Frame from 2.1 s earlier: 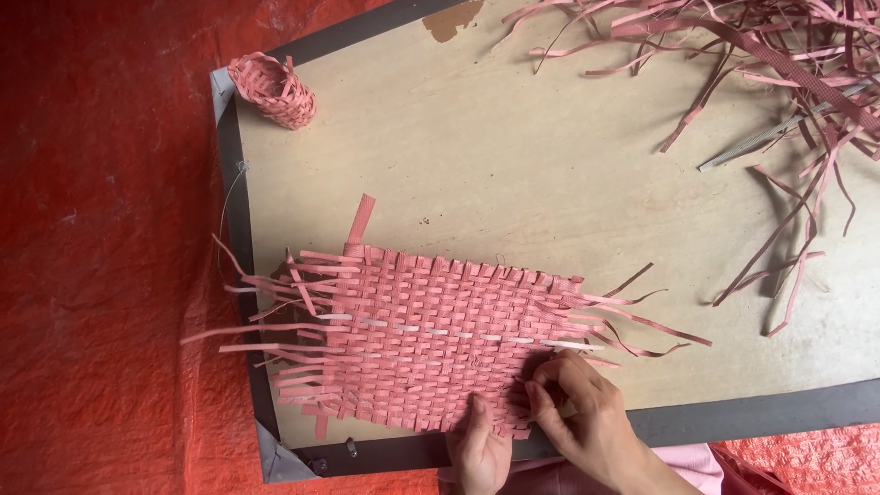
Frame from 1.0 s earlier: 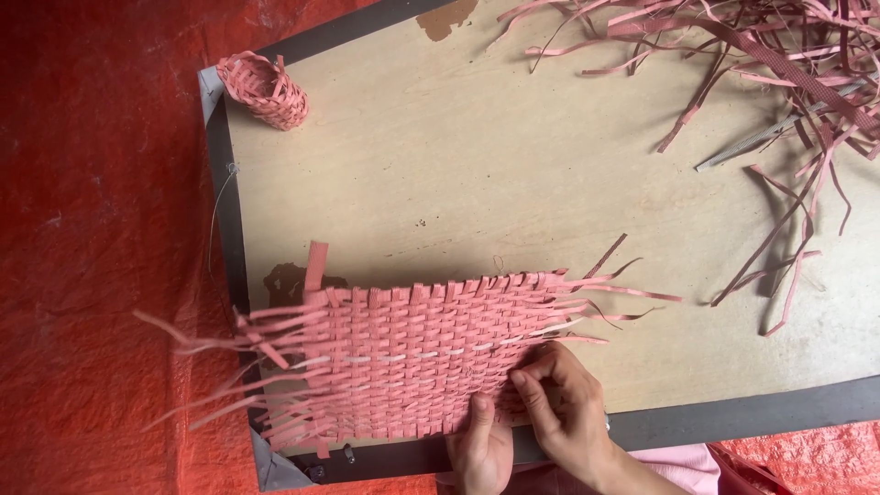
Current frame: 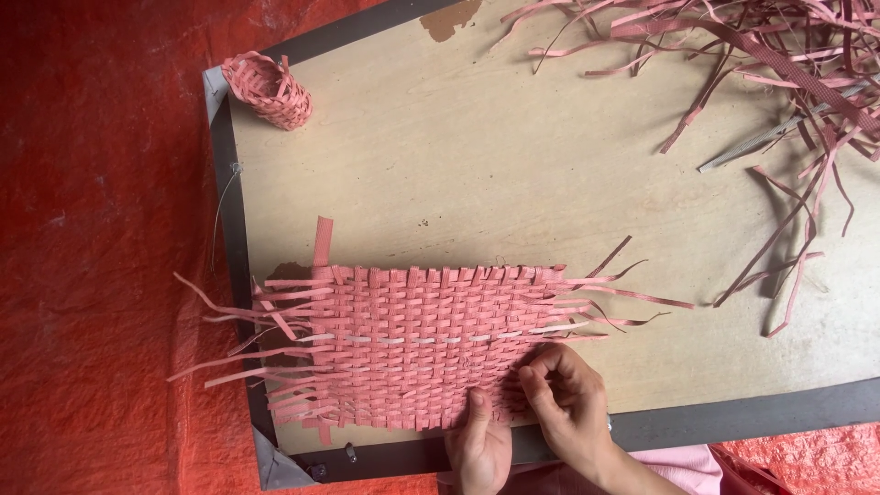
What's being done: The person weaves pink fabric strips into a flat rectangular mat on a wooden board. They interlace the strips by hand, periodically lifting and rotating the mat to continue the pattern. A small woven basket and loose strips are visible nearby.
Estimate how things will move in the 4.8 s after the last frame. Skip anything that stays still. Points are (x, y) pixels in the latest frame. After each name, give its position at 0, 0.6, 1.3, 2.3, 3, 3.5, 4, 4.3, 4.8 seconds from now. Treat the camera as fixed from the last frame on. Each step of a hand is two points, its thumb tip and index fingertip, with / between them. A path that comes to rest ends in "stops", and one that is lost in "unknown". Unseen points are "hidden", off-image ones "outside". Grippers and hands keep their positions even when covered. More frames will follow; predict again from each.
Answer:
pink woven mat: (429, 348) (419, 362) (419, 344) (451, 327) (445, 326) (448, 323) (448, 334) (441, 342) (442, 339)
left hand: (476, 392)/(473, 359) (480, 396)/(458, 354) (473, 385)/(468, 360) (479, 383)/(479, 358) (486, 384)/(507, 392) (492, 388)/(505, 383) (489, 395)/(487, 378) (491, 397)/(490, 409) (490, 396)/(469, 372)
right hand: (527, 368)/(536, 387) (510, 369)/(520, 384) (510, 360)/(509, 365) (499, 346)/(444, 342) (489, 383)/(474, 375) (510, 366)/(520, 383) (507, 367)/(525, 381) (499, 369)/(520, 382) (509, 371)/(510, 379)

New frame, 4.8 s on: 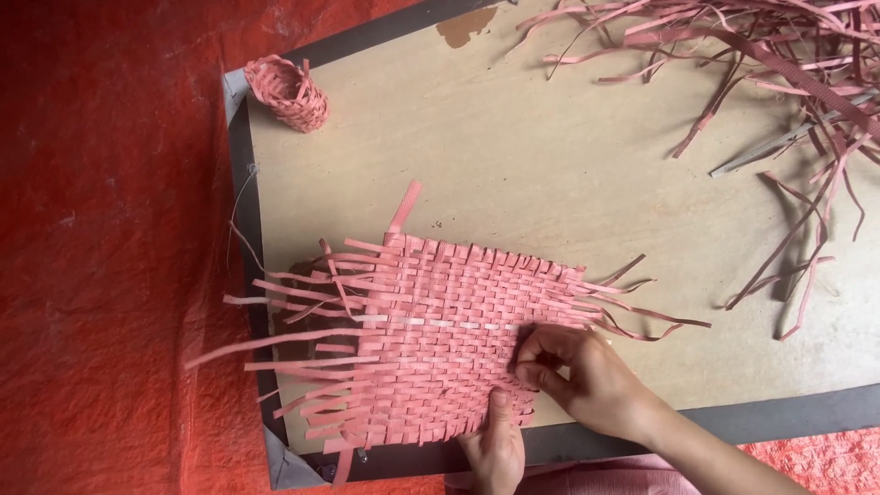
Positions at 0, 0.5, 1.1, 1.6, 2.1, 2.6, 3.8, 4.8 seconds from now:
left hand: (501, 396)/(480, 373) (497, 397)/(480, 384) (499, 393)/(491, 415) (499, 397)/(465, 364) (499, 393)/(475, 363) (490, 386)/(492, 368) (497, 402)/(484, 381) (485, 403)/(448, 376)
right hand: (522, 368)/(523, 377) (520, 371)/(527, 377) (528, 365)/(526, 372) (514, 382)/(481, 350) (508, 351)/(477, 370) (522, 357)/(513, 336) (498, 385)/(477, 357) (497, 381)/(495, 387)

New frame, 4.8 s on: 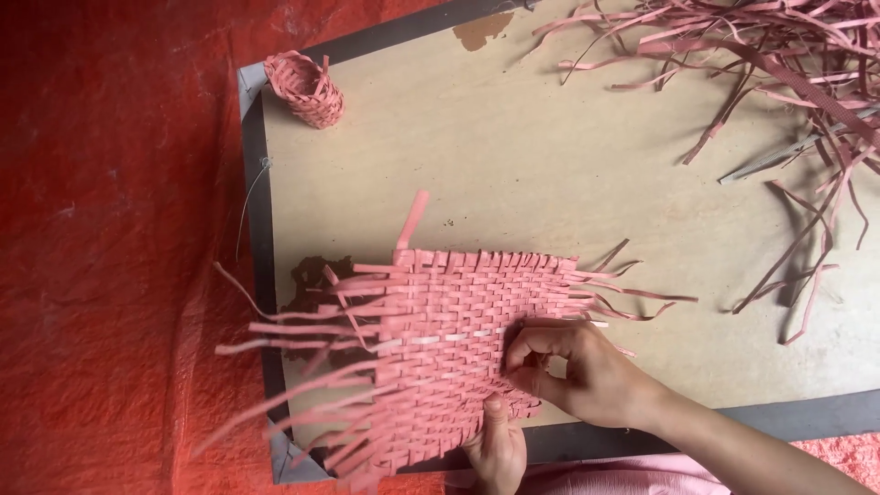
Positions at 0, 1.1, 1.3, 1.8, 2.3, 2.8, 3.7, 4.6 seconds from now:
pink woven mat: (465, 346) (465, 346) (465, 342) (463, 325) (475, 313) (494, 314) (493, 309) (482, 309)
left hand: (491, 399)/(454, 372) (489, 398)/(455, 372) (490, 397)/(456, 373) (483, 383)/(489, 385) (458, 371)/(464, 352) (463, 366)/(474, 344) (502, 379)/(500, 338) (499, 383)/(491, 356)
right hand: (510, 375)/(508, 380) (526, 379)/(509, 362) (522, 380)/(509, 364) (503, 350)/(515, 347) (595, 384)/(591, 364) (600, 406)/(589, 392) (544, 377)/(541, 358) (534, 384)/(523, 345)

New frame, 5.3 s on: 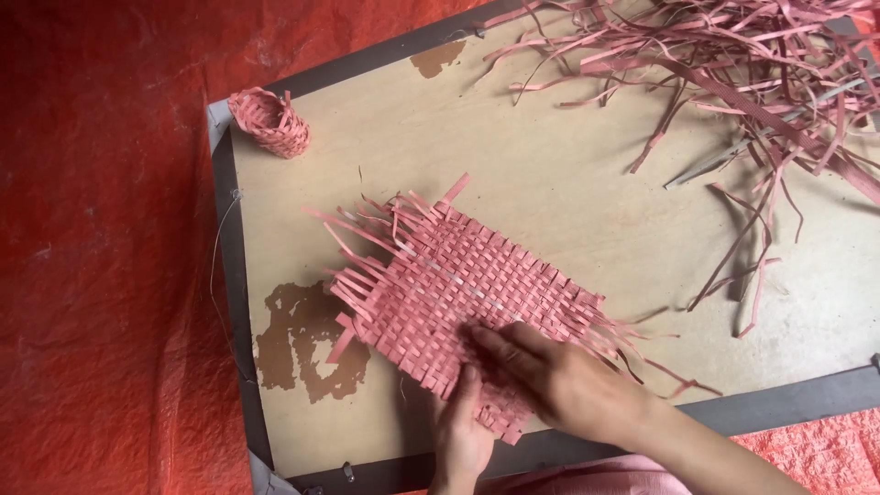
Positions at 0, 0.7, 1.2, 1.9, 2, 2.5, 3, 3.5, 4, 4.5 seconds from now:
pink woven mat: (467, 313) (458, 302) (445, 304) (451, 300) (454, 299) (421, 304) (414, 305) (408, 312) (410, 327) (408, 303)
left hand: (469, 371)/(451, 330) (403, 409)/(454, 366) (474, 389)/(464, 372) (490, 375)/(461, 350) (491, 380)/(475, 361) (490, 389)/(467, 368) (483, 389)/(439, 367) (511, 395)/(478, 367) (489, 391)/(438, 368) (482, 378)/(435, 355)
right hand: (507, 375)/(477, 328) (542, 385)/(528, 359) (531, 394)/(513, 367) (523, 395)/(510, 385) (516, 387)/(507, 379) (495, 370)/(488, 362) (492, 374)/(491, 371) (494, 375)/(489, 369) (496, 368)/(492, 371) (494, 363)/(501, 358)

